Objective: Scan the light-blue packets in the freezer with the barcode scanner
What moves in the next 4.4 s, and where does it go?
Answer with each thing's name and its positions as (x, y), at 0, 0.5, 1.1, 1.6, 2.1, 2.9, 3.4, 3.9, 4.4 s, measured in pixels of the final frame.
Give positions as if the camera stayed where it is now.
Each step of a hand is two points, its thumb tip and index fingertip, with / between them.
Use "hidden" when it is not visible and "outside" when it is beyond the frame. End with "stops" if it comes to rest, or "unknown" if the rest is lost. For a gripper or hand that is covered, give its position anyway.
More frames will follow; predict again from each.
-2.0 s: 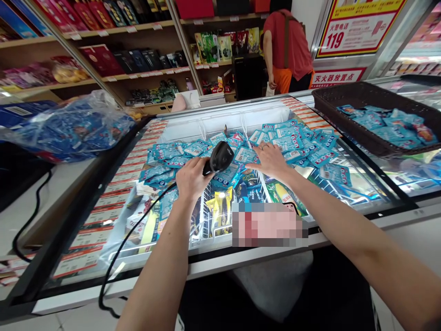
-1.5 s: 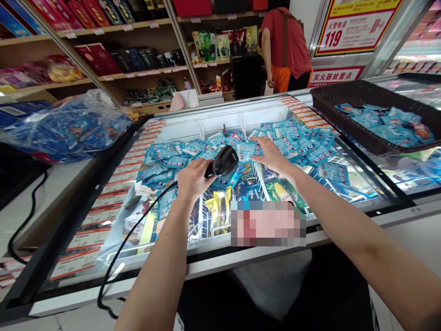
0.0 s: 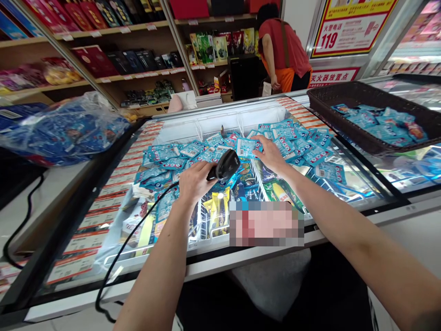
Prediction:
black corded barcode scanner: (225, 166) (225, 166) (224, 165) (210, 158) (204, 156) (206, 157) (206, 157) (215, 163) (224, 166)
light-blue packet: (249, 148) (249, 148) (249, 147) (281, 132) (279, 137) stops
light-blue packet: hidden hidden hidden (223, 173) (223, 173) (230, 169) (234, 165) (247, 148) (246, 148)
left hand: (216, 174)/(217, 166) (217, 175)/(217, 166) (216, 174)/(216, 165) (206, 171)/(201, 161) (202, 169)/(196, 161) (204, 170)/(196, 162) (204, 170)/(196, 162) (208, 174)/(205, 164) (216, 175)/(216, 166)
right hand: (255, 151)/(251, 140) (256, 152)/(251, 140) (256, 151)/(251, 139) (284, 132)/(288, 122) (239, 165)/(231, 159) (238, 177)/(238, 163) (239, 173)/(240, 155) (254, 154)/(255, 139) (254, 154)/(255, 140)

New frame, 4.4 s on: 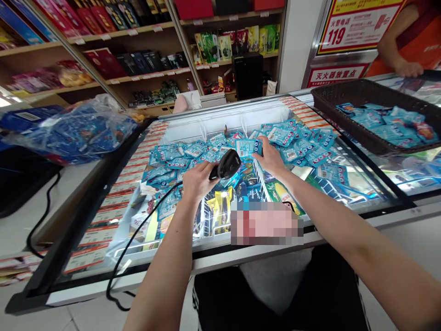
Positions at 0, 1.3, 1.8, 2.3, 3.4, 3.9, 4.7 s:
black corded barcode scanner: (226, 165) (223, 163) (220, 160) (209, 155) (208, 156) (223, 163) (226, 164)
light-blue packet: (248, 148) (270, 134) (279, 133) hidden hidden hidden hidden
light-blue packet: hidden hidden hidden hidden (244, 152) (251, 145) (249, 146)
left hand: (218, 174)/(218, 166) (216, 173)/(215, 164) (215, 170)/(211, 162) (208, 167)/(201, 159) (207, 167)/(201, 159) (216, 173)/(214, 164) (218, 174)/(218, 165)
right hand: (255, 154)/(257, 140) (275, 140)/(280, 126) (287, 134)/(284, 129) (260, 148)/(259, 138) (248, 158)/(250, 146) (259, 146)/(260, 136) (258, 148)/(259, 138)

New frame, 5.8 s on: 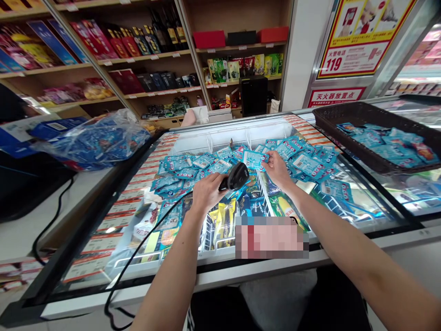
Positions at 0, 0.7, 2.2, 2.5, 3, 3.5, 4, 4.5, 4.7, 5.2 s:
black corded barcode scanner: (235, 177) (235, 178) (225, 170) (216, 167) (210, 165) (204, 161) (204, 163) (216, 169) (223, 173) (230, 176)
light-blue packet: (255, 161) (255, 160) (278, 149) (282, 149) (272, 157) (272, 157) (272, 157) (272, 157) (272, 157) hidden
light-blue packet: hidden hidden hidden hidden hidden hidden (229, 175) (248, 174) (250, 168) (262, 159)
left hand: (227, 187)/(227, 178) (226, 187)/(227, 177) (218, 181)/(216, 172) (213, 179)/(208, 170) (209, 177)/(203, 170) (202, 174)/(196, 168) (203, 175)/(196, 169) (212, 180)/(208, 171) (216, 183)/(214, 173) (223, 185)/(222, 176)
right hand: (263, 163)/(264, 155) (263, 163)/(264, 155) (284, 154)/(283, 141) (288, 151)/(287, 145) (270, 161)/(273, 154) (236, 185)/(228, 171) (231, 185)/(227, 171) (247, 184)/(257, 166) (251, 178)/(258, 162) (268, 166)/(268, 152)

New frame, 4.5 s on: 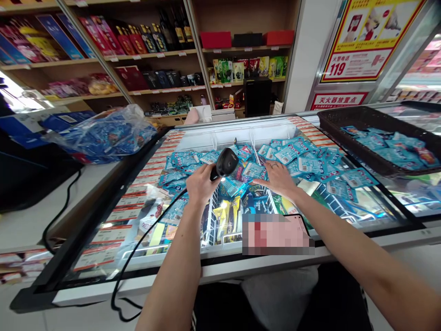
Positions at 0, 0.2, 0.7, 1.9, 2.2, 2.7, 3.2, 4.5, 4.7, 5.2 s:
black corded barcode scanner: (225, 165) (231, 169) (238, 172) (244, 174) (246, 174) (235, 168) (227, 163) (205, 157) (208, 157) (235, 168)
light-blue packet: (255, 171) (257, 166) (269, 157) (267, 158) (267, 159) (271, 155) (272, 155) hidden hidden hidden
light-blue packet: hidden hidden hidden hidden hidden hidden hidden (238, 154) (240, 157) (265, 152)
left hand: (220, 176)/(216, 167) (224, 178)/(222, 169) (230, 181)/(230, 172) (236, 182)/(237, 173) (237, 183)/(237, 173) (229, 178)/(227, 169) (223, 174)/(218, 167) (205, 168)/(198, 163) (208, 169)/(201, 163) (227, 178)/(226, 170)
right hand: (254, 181)/(263, 164) (258, 175)/(264, 160) (275, 164)/(275, 150) (275, 163)/(274, 151) (275, 163)/(274, 151) (277, 162)/(275, 151) (262, 175)/(264, 163) (240, 162)/(248, 163) (241, 165)/(250, 157) (272, 155)/(274, 146)

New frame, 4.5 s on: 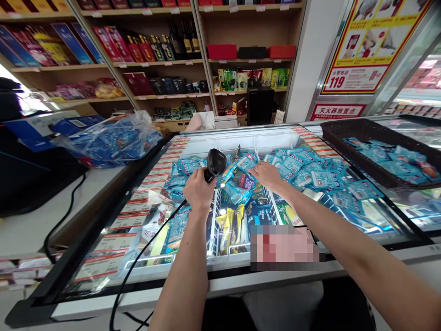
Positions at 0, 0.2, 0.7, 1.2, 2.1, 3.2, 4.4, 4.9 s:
black corded barcode scanner: (215, 165) (218, 165) (244, 177) (249, 179) (251, 180) (236, 172) (194, 172) (155, 182)
light-blue packet: (247, 163) (248, 165) (272, 161) (271, 164) (270, 163) (279, 163) (275, 162) (275, 162)
left hand: (214, 176)/(208, 170) (217, 177)/(211, 171) (237, 187)/(235, 178) (242, 189)/(241, 180) (242, 189)/(242, 180) (233, 183)/(228, 175) (192, 184)/(184, 177) (157, 194)/(147, 188)
right hand: (249, 170)/(255, 171) (249, 174)/(258, 166) (280, 164)/(283, 156) (283, 166)/(286, 157) (283, 167)/(285, 158) (292, 166)/(294, 155) (271, 177)/(267, 171) (205, 178)/(206, 162)

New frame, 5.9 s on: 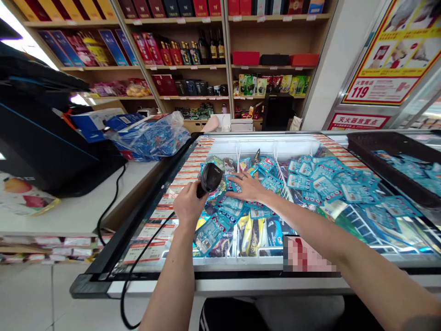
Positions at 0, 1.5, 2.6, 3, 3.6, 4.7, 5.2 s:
black corded barcode scanner: (209, 179) (283, 179) (287, 183) (288, 182) (270, 173) stops
bunch of light-blue packets: (238, 191) (332, 200) stops
light-blue packet: hidden (311, 171) (302, 170) (302, 170) (318, 171) stops
left hand: (207, 191)/(201, 183) (275, 187)/(274, 178) (279, 190)/(279, 181) (279, 190)/(280, 180) (266, 182)/(262, 174) stops
right hand: (227, 195)/(228, 178) (324, 170)/(320, 165) (314, 172)/(312, 166) (314, 171)/(312, 165) (329, 171)/(326, 163) (289, 191)/(288, 182) (295, 189)/(292, 188)

